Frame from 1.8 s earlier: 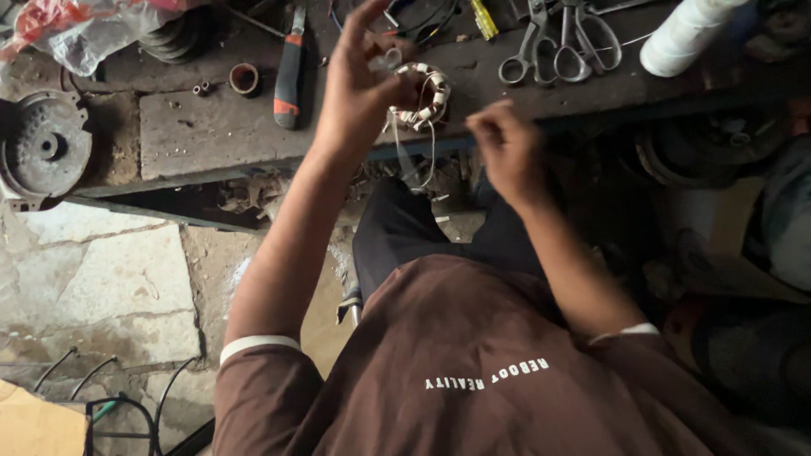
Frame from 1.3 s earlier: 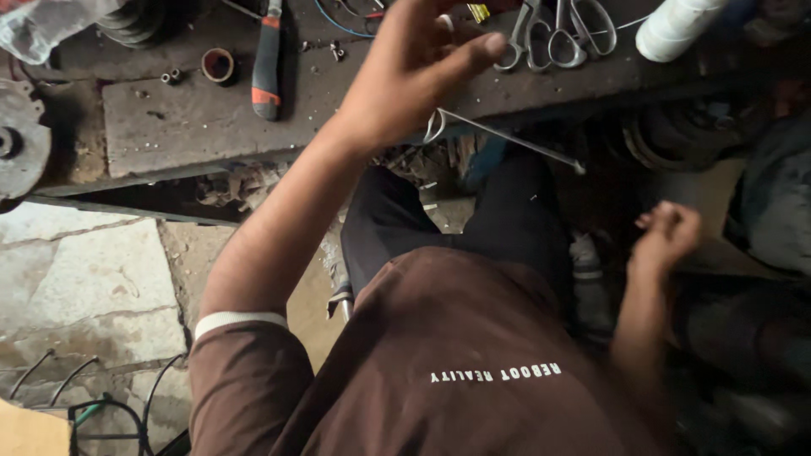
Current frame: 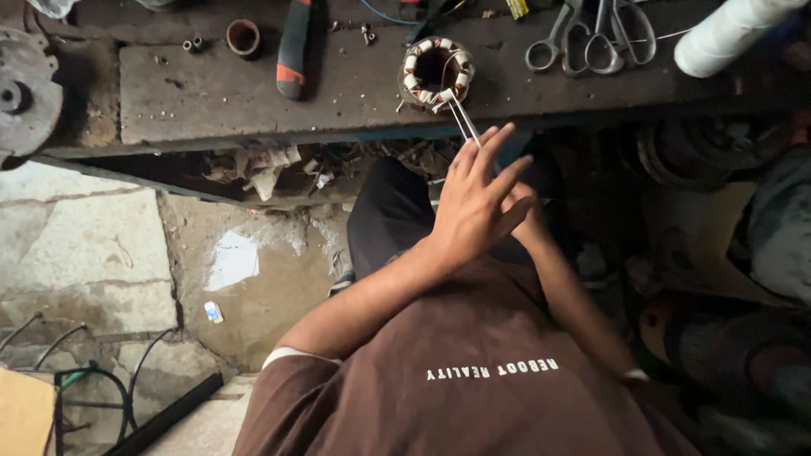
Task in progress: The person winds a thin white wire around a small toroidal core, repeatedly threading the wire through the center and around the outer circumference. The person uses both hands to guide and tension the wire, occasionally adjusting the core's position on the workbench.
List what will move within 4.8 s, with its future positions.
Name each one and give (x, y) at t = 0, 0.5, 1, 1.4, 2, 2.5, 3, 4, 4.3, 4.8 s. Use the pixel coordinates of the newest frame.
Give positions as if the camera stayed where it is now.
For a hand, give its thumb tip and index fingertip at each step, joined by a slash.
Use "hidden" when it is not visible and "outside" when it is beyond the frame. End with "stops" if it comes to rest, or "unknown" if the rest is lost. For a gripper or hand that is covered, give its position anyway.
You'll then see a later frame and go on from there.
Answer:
thin white wire strand: (465, 123) (545, 156) (551, 156) (522, 182) (519, 188) (475, 200) (412, 184) (427, 155) (447, 168) (428, 129)
left hand: (528, 203)/(530, 158) (489, 202)/(483, 172) (451, 112)/(443, 84) (446, 111)/(441, 90) (430, 123)/(441, 101) (477, 217)/(481, 213) (340, 162)/(330, 159) (454, 204)/(439, 184) (440, 194)/(438, 186) (392, 54)/(384, 57)
right hand: (497, 181)/(500, 166) (612, 201)/(599, 221) (645, 207)/(623, 213) (651, 231)/(639, 263) (604, 228)/(596, 253) (564, 207)/(553, 214) (540, 220)/(541, 221) (480, 210)/(478, 201) (479, 194)/(475, 186) (508, 198)/(502, 192)

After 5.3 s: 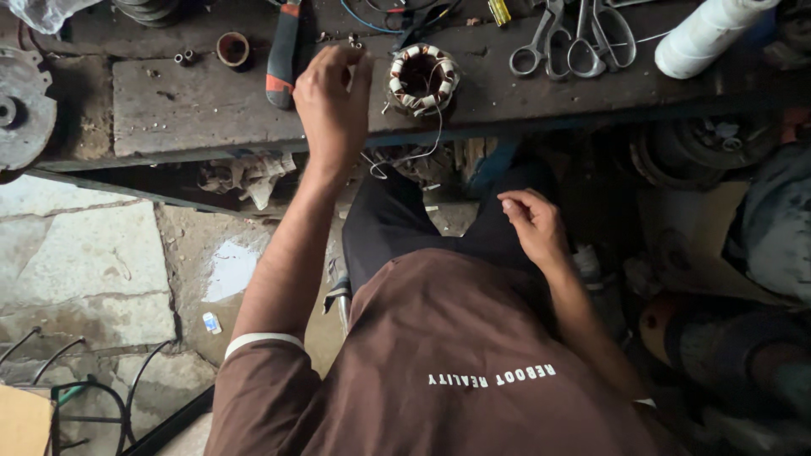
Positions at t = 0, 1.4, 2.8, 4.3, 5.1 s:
toroidal core with copper windings: (422, 79) (422, 79) (429, 72) (447, 76) (425, 85)
thin white wire strand: (403, 158) (409, 159) (407, 153) (473, 126) (519, 161)
left hand: (369, 55)/(358, 59) (373, 68)/(368, 72) (424, 76)/(419, 65) (447, 65)/(466, 6) (420, 121)/(416, 106)
right hand: (505, 203)/(500, 198) (506, 205)/(504, 198) (450, 117)/(450, 101) (497, 179)/(503, 166) (591, 195)/(584, 195)

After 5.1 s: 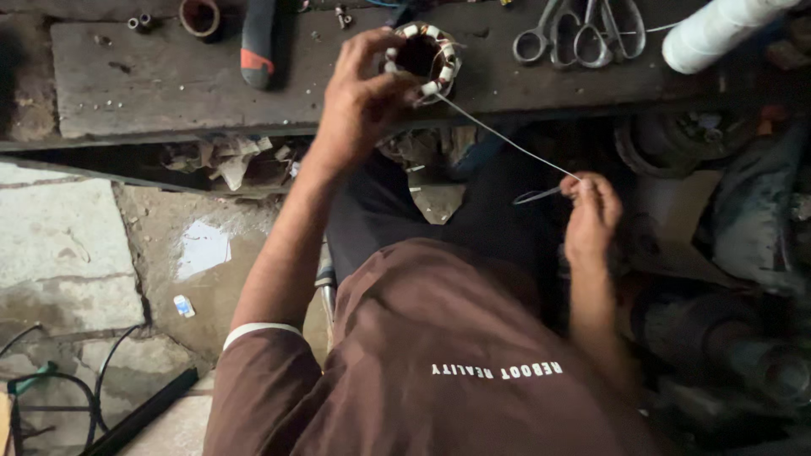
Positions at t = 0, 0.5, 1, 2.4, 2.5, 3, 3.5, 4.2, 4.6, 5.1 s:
thin white wire strand: (513, 143) (463, 171) (449, 182) (450, 174) (462, 190) (473, 170) (418, 155) (438, 170) (399, 129) (421, 133)
left hand: (416, 99)/(412, 83) (417, 117)/(397, 84) (412, 115)/(394, 83) (485, 220)/(482, 202) (455, 197)/(451, 190) (476, 207)/(465, 160) (338, 141)/(349, 150) (451, 200)/(438, 205) (402, 161)/(389, 154) (445, 187)/(449, 170)
right hand: (585, 179)/(577, 179) (540, 222)/(546, 242) (539, 228)/(533, 248) (515, 215)/(513, 213) (539, 206)/(533, 208) (526, 202)/(526, 200) (533, 200)/(529, 197) (479, 205)/(478, 197) (491, 184)/(489, 176) (481, 186)/(481, 177)

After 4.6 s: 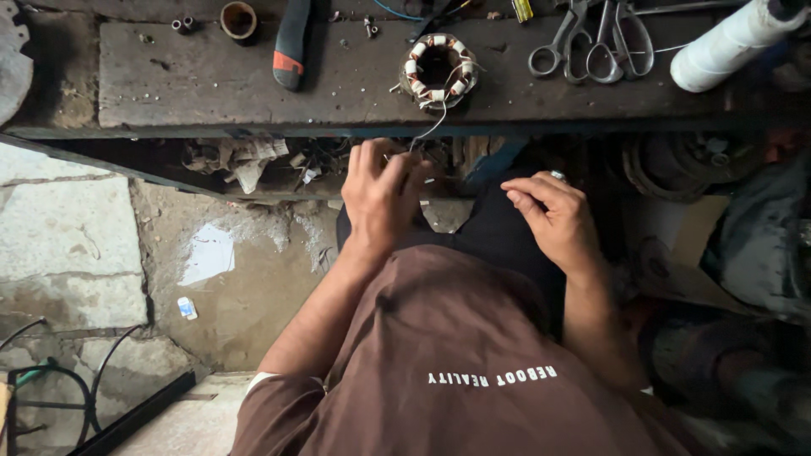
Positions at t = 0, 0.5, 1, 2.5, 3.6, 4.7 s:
thin white wire strand: (426, 133) (446, 139) (423, 159) (412, 155) (434, 136) (439, 139)
left hand: (426, 164)/(414, 156) (465, 192)/(471, 175) (441, 98)/(434, 101) (419, 56)/(416, 59) (437, 75)/(442, 64) (454, 84)/(453, 86)
right hand: (510, 193)/(508, 185) (500, 193)/(501, 184) (528, 149)/(523, 153) (490, 55)/(497, 64) (487, 58)/(494, 70) (484, 90)/(495, 62)

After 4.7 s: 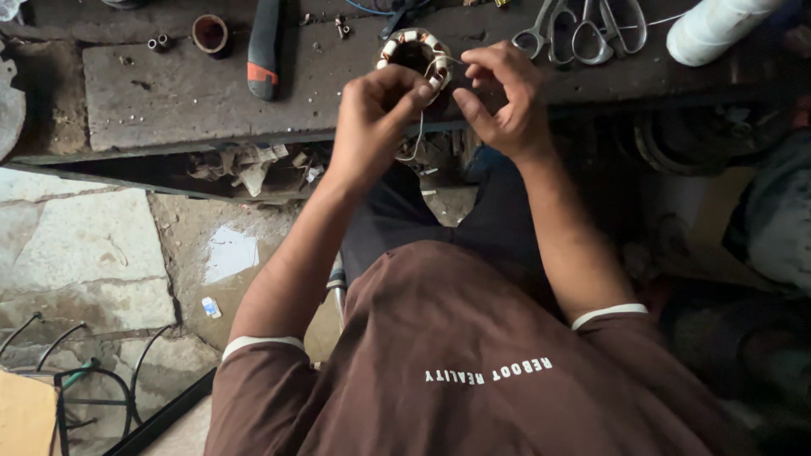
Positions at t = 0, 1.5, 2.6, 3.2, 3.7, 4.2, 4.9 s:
thin white wire strand: (416, 147) (398, 168) (414, 148) (354, 130) (381, 144) (406, 157) (400, 158)
left hand: (424, 90)/(424, 92) (394, 69)/(393, 64) (427, 79)/(432, 72) (439, 93)/(442, 84) (452, 105)/(459, 91) (413, 74)/(415, 64) (417, 65)/(416, 60)
right hand: (457, 92)/(465, 62) (475, 76)/(475, 79) (463, 88)/(472, 55) (470, 88)/(473, 88) (477, 89)/(485, 100) (484, 75)/(491, 86) (491, 66)/(492, 76)

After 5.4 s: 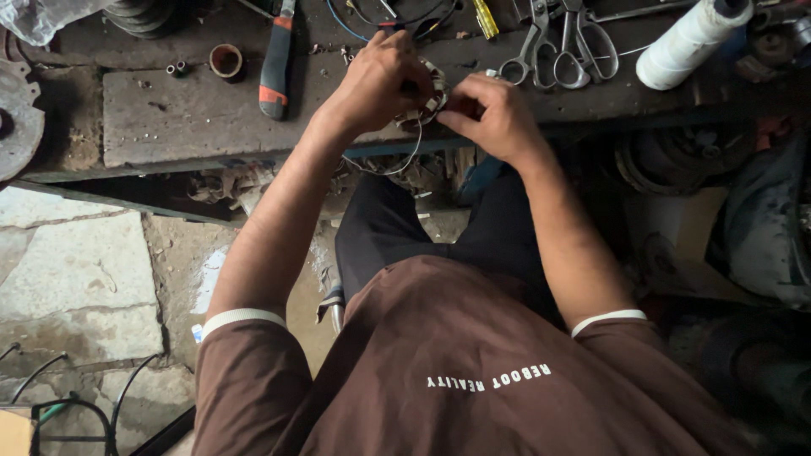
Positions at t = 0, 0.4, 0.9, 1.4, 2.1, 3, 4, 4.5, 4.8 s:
toroidal core with copper windings: (419, 92) (417, 89) (415, 87) (412, 100) (412, 100) (412, 100) (404, 108) stops
thin white wire strand: (398, 168) (398, 179) (396, 168) (403, 162) (512, 185) (514, 173) (559, 188) (525, 166) (568, 152)
left hand: (419, 102)/(426, 96) (414, 92)/(421, 85) (421, 92)/(422, 87) (384, 49)/(382, 9) (486, 59)/outside (405, 75)/(390, 48) (404, 153)/(400, 130) (422, 136)/(405, 120) (422, 138)/(410, 128)
right hand: (443, 118)/(452, 106) (443, 112)/(448, 109) (439, 104)/(451, 96) (505, 123)/(509, 122) (647, 234)/(668, 233) (593, 211)/(593, 235) (810, 246)/(780, 272) (669, 169)/(651, 193) (804, 152)/(757, 173)

